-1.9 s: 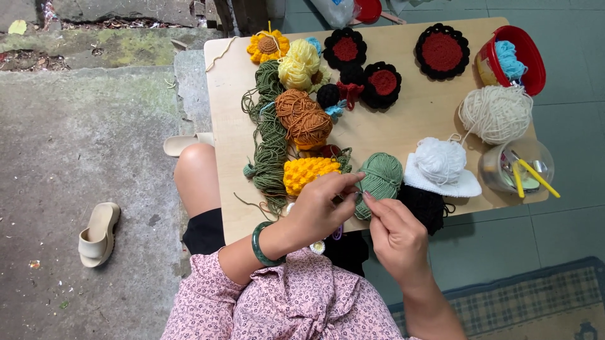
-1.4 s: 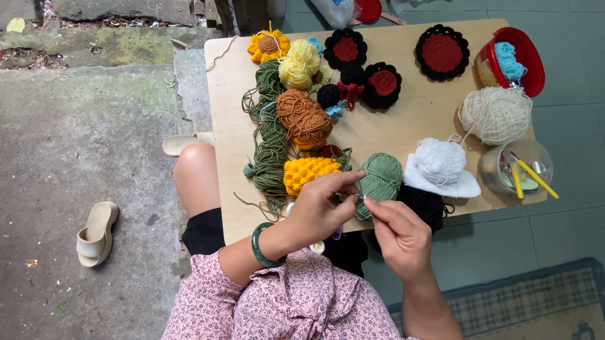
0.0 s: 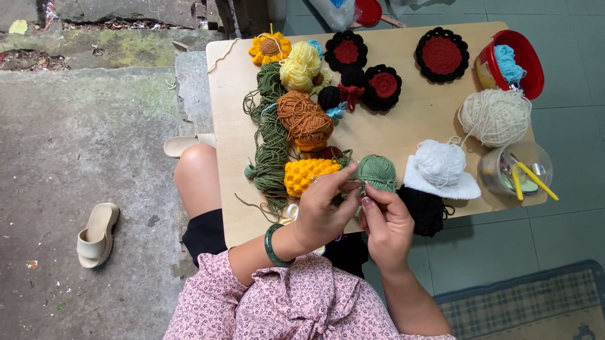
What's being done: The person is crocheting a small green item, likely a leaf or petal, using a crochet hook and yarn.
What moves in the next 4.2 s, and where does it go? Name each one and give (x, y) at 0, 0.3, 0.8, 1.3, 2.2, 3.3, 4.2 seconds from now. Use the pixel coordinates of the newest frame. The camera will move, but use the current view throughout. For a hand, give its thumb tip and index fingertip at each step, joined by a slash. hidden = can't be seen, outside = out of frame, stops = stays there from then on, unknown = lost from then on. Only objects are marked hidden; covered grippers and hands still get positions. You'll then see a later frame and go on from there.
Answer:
small green crochet piece: (362, 191) (361, 191) (358, 192) (360, 196) (358, 196) (362, 204) (360, 198)
left hand: (355, 187)/(355, 168) (360, 191)/(357, 161) (353, 188)/(361, 162) (360, 193)/(368, 168) (358, 197)/(362, 166) (359, 205)/(364, 183) (354, 201)/(363, 179)
right hand: (366, 200)/(363, 187) (368, 199)/(368, 190) (371, 203)/(362, 188) (374, 210)/(369, 194) (368, 206)/(370, 192) (377, 215)/(373, 198) (374, 213)/(365, 198)

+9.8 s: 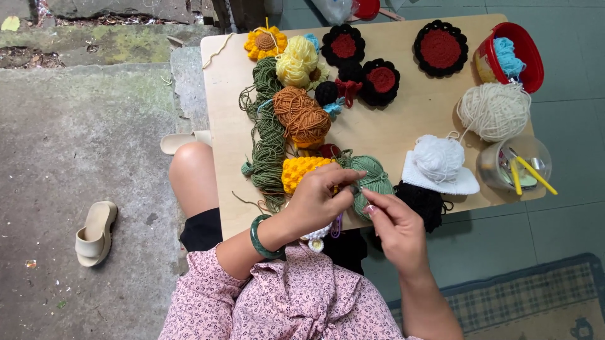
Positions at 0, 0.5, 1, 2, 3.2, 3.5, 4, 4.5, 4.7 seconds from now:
crochet hook with orange handle: (368, 206) (370, 199) (379, 185) (376, 203) (369, 196) (366, 192) (364, 185) (364, 201) (364, 193)
small green crochet piece: (356, 192) (361, 192) (370, 178) (363, 184) (361, 185) (358, 183) (358, 176) (361, 176) (359, 181)
left hand: (352, 187)/(362, 171) (359, 194)/(368, 174) (368, 180)/(377, 158) (356, 184)/(378, 169) (355, 183)/(369, 173) (354, 180)/(364, 170) (353, 176)/(363, 162) (356, 174)/(361, 158) (355, 181)/(360, 162)
right hand: (371, 207)/(364, 191) (371, 200)/(368, 183) (379, 188)/(379, 173) (379, 204)/(376, 196) (375, 202)/(368, 190) (376, 199)/(363, 186) (373, 191)/(363, 177) (367, 188)/(367, 178) (366, 188)/(366, 180)

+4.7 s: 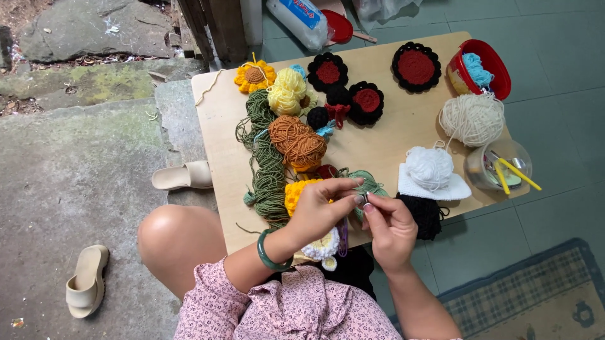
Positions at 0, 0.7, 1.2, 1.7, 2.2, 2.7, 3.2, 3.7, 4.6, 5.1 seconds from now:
crochet hook with orange handle: (368, 211) (367, 212) (391, 180) (375, 201) (369, 200) (368, 203) (376, 212) (380, 220) (378, 213) (380, 213)
small green crochet piece: (362, 200) (356, 201) (378, 172) (366, 192) (359, 188) (357, 194) (361, 203) stops
left hand: (359, 201)/(361, 182) (353, 196)/(360, 184) (384, 186)/(387, 159) (367, 191)/(376, 175) (362, 192)/(368, 167) (357, 192)/(362, 168) (358, 199)/(367, 179) (363, 203)/(369, 179) stops
right hand: (369, 206)/(368, 198) (370, 213)/(363, 197) (396, 182)/(388, 164) (377, 202)/(373, 187) (369, 197)/(369, 185) (369, 202)/(367, 193) (379, 213)/(372, 200) stops

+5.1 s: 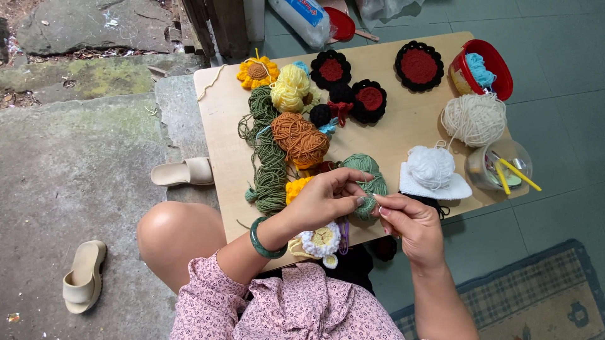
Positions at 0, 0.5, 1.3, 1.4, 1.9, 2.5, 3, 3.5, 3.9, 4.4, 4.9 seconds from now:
crochet hook with orange handle: (381, 211) (379, 215) (374, 204) (374, 204) (370, 200) (368, 210) (367, 199) (370, 207) (375, 216) (372, 205) (373, 212)
small green crochet piece: (367, 203) (365, 205) (363, 197) (363, 196) (365, 189) (364, 188) (358, 191) (358, 194) (363, 197) (360, 194) (358, 197)
left hand: (363, 204)/(371, 181) (362, 205)/(371, 181) (361, 199)/(367, 172) (359, 197)/(367, 172) (357, 189)/(365, 170) (360, 188)/(361, 161) (352, 190)/(359, 161) (356, 189)/(366, 159) (359, 197)/(375, 175) (359, 191)/(368, 160) (355, 190)/(372, 166)
right hand: (382, 211)/(377, 197) (379, 213)/(374, 200) (380, 207)/(369, 194) (379, 206)/(368, 194) (371, 201)/(367, 188) (370, 198)/(370, 186) (368, 200)/(364, 187) (372, 207)/(367, 191) (372, 204)/(367, 184) (373, 203)/(372, 190) (375, 212)/(370, 203)

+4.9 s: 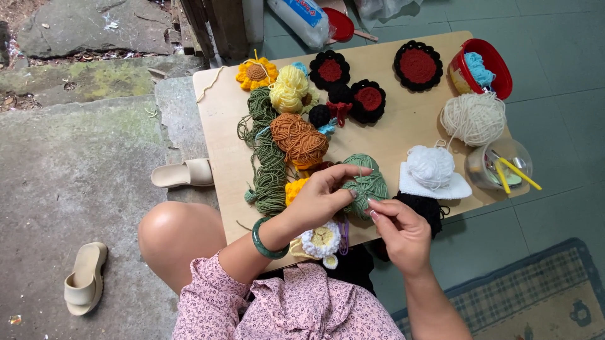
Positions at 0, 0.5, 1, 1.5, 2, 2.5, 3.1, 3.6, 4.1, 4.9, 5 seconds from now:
crochet hook with orange handle: (372, 212) (380, 220) (383, 219) (374, 206) (373, 203) (372, 204) (369, 204) (366, 210) (365, 202) stops
left hand: (354, 190)/(371, 167) (366, 206)/(374, 180) (363, 199)/(368, 180) (361, 197)/(370, 180) (364, 198)/(374, 184) (357, 197)/(364, 176) (357, 195)/(370, 186) (365, 199)/(374, 184) (357, 191)/(362, 181) (365, 195)/(365, 170) (362, 197)/(363, 171)
right hand: (374, 212)/(370, 203) (378, 213)/(373, 193) (381, 211)/(379, 193) (383, 212)/(368, 202) (382, 208)/(370, 198) (378, 210)/(369, 199) (378, 211)/(368, 199) (370, 209)/(364, 200) (371, 203)/(362, 193) (371, 202)/(369, 192) (370, 203)/(369, 190)

